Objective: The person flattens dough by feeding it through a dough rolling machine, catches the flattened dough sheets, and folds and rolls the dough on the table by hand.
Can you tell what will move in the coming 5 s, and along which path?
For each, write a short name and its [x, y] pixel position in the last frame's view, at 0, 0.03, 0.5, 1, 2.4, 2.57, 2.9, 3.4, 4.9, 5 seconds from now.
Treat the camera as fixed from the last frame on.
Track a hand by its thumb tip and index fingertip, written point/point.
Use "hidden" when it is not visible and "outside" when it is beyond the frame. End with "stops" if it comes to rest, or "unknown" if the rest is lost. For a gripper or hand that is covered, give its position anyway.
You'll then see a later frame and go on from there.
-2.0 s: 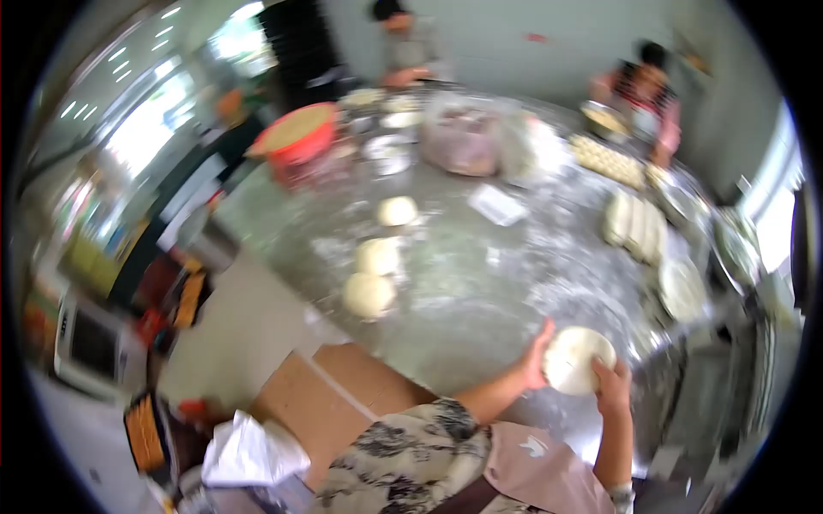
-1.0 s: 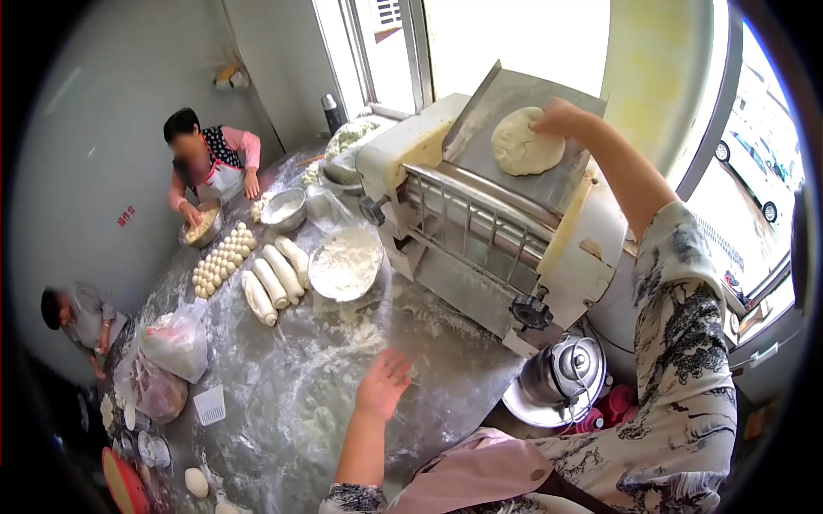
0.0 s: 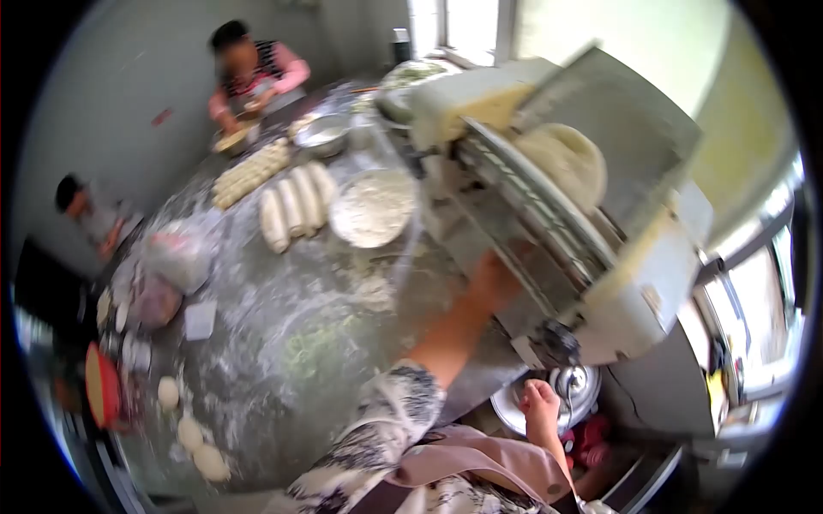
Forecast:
piece of white dough: [561, 167] [561, 167] [542, 199] [509, 228] [371, 332] [326, 360] [294, 410] [287, 409] [301, 413] [293, 418]
left hand: [498, 248]/[517, 245] [500, 243]/[518, 240] [478, 234]/[503, 224] [446, 257]/[467, 246] [287, 356]/[299, 342] [249, 387]/[260, 373] [251, 425]/[257, 419] [251, 422]/[254, 425] [259, 431]/[253, 426] [259, 431]/[252, 426]
right hand: [530, 384]/[528, 385] [526, 382]/[524, 382] [507, 385]/[505, 385] [484, 297]/[470, 294] [408, 291]/[406, 278] [368, 321]/[366, 304] [363, 377]/[338, 369] [314, 376]/[313, 358] [280, 415]/[284, 397] [270, 416]/[270, 402]

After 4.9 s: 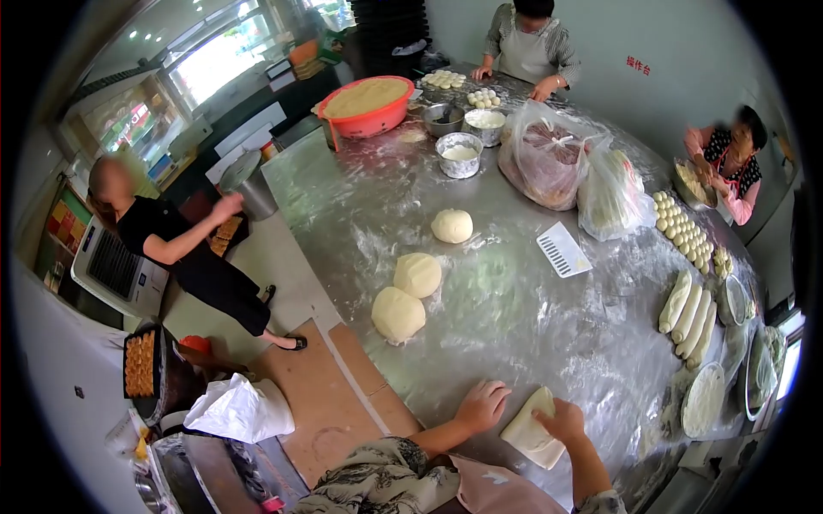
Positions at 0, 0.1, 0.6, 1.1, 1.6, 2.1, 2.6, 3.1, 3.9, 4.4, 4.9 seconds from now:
piece of white dough: [535, 429] [533, 430] [580, 377] [608, 389] [736, 440] hidden hidden hidden hidden [678, 512] [667, 499]
left hand: [504, 400]/[507, 391] [504, 399]/[507, 390] [505, 397]/[509, 389] [506, 395]/[509, 390] [507, 401]/[513, 396] [515, 414]/[520, 403] [649, 503]/[653, 494] unknown
right hand: [534, 417]/[550, 409] [534, 412]/[547, 404] [597, 346]/[610, 340] [634, 386]/[640, 390] unknown

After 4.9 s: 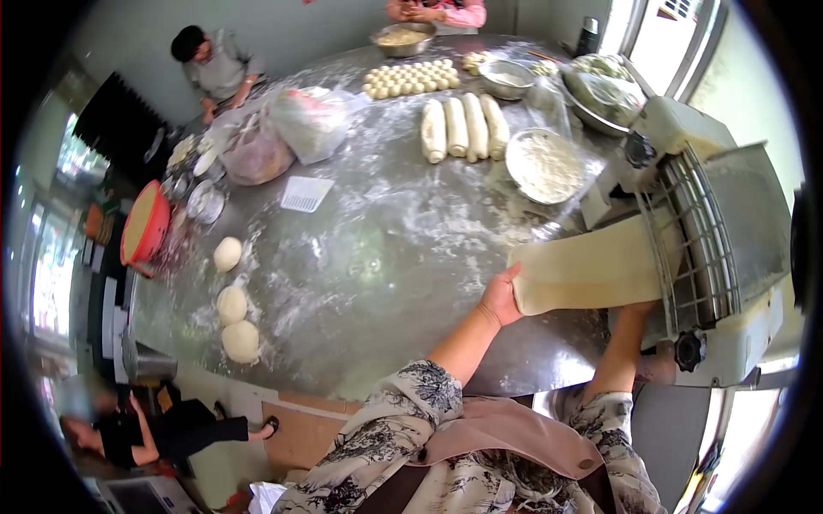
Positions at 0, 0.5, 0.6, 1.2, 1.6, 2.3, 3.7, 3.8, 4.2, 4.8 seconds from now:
piece of white dough: [594, 267] [432, 297] [413, 308] [395, 319] [398, 316] [390, 332] [484, 254] [462, 248] [408, 255] [716, 140]
left hand: [520, 262]/[542, 262] [360, 287]/[395, 278] [340, 302]/[367, 295] [349, 315]/[345, 318] [397, 320]/[392, 304] [379, 348]/[350, 329] [390, 347]/[371, 328] stops
right hand: [668, 271]/[648, 250] [543, 275]/[514, 260] [518, 283]/[498, 272] [454, 300]/[459, 287] [423, 320]/[424, 304] [386, 313]/[401, 302] [501, 238]/[515, 236] [477, 231]/[492, 228] [416, 234]/[428, 231] [728, 81]/[736, 79]

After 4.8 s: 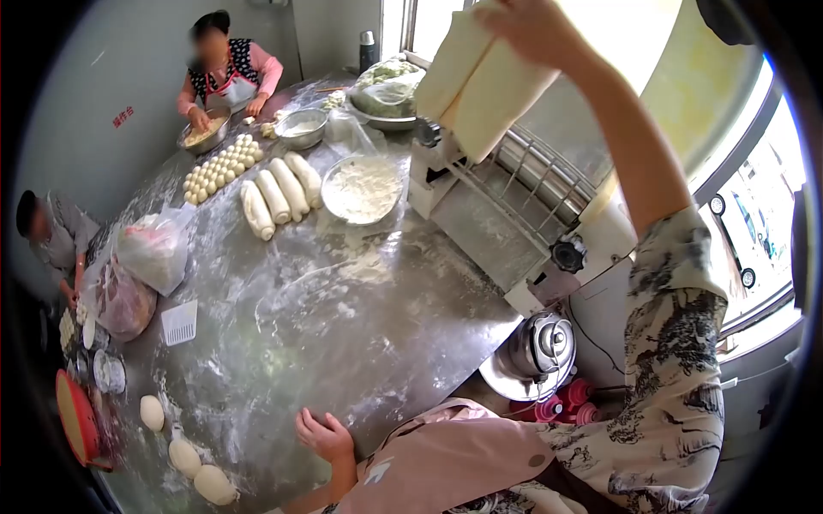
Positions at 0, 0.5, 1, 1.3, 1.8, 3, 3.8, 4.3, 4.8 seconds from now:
piece of white dough: [482, 81] [561, 126] [553, 136] [553, 136] [536, 151] [471, 227] [320, 380] [303, 396] [312, 393]
left hand: [326, 418]/[304, 411] [328, 413]/[307, 406] [439, 263]/[435, 260] [482, 212]/[492, 212] [486, 193]/[502, 189] [397, 268]/[414, 257] [282, 403]/[272, 400] [296, 402]/[284, 391] [295, 391]/[276, 380]
right hand: [479, 23]/[491, 15] [571, 112]/[569, 101] [594, 265]/[588, 233] [488, 334]/[484, 322] [496, 331]/[493, 323] [498, 214]/[483, 203] [406, 325]/[389, 329] [393, 348]/[389, 338] [391, 355]/[386, 343]

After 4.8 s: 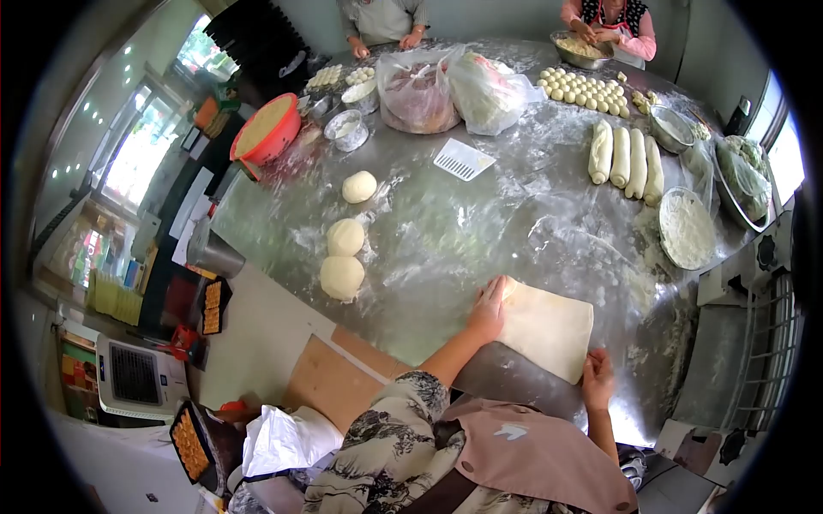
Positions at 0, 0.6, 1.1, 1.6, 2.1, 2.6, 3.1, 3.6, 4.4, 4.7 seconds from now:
piece of white dough: [545, 329] [564, 331] [594, 344] [614, 341] [617, 356] [585, 330] [593, 208] [583, 230] [538, 295] [518, 322]
left hand: [503, 302]/[500, 279] [503, 286]/[486, 266] [549, 311]/[531, 287] [602, 345]/[588, 312] [582, 352]/[623, 341] [556, 343]/[563, 320] [580, 224]/[582, 198] [590, 221]/[590, 204] [546, 299]/[549, 283] [530, 345]/[532, 318]
right hand: [587, 363]/[593, 351] [579, 369]/[587, 353] [598, 366]/[602, 355] [619, 364]/[610, 354] [572, 374]/[617, 354] [584, 363]/[595, 333] [601, 239]/[607, 213] [588, 211]/[597, 207] [558, 289]/[564, 282] [536, 346]/[552, 330]

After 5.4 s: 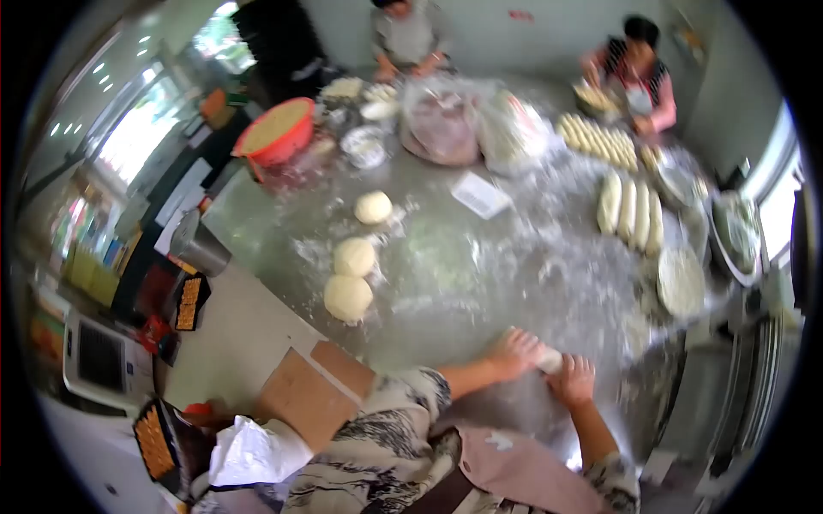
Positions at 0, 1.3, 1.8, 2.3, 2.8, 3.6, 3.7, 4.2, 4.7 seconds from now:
piece of white dough: [545, 357] [544, 362] [585, 217] [594, 186] [594, 179] [589, 193] stops
large round dough ball: [347, 297] [347, 297] [347, 297] [347, 297] [347, 297] [347, 297] [347, 297] [352, 299] [366, 305]
left hand: [531, 364]/[542, 341] [522, 360]/[519, 341] [586, 202]/[574, 189] [507, 302]/[505, 275] [508, 303]/[505, 278] [507, 302]/[504, 277] [506, 303]/[502, 279] [360, 278]/[325, 269] [378, 302]/[355, 288]
right hand: [546, 376]/[566, 355] [547, 386]/[562, 382] [587, 231]/[583, 232] [580, 256]/[588, 249] [582, 178]/[593, 167] [572, 280]/[592, 266] [559, 302]/[580, 286] [550, 342]/[567, 322] [551, 339]/[570, 323]

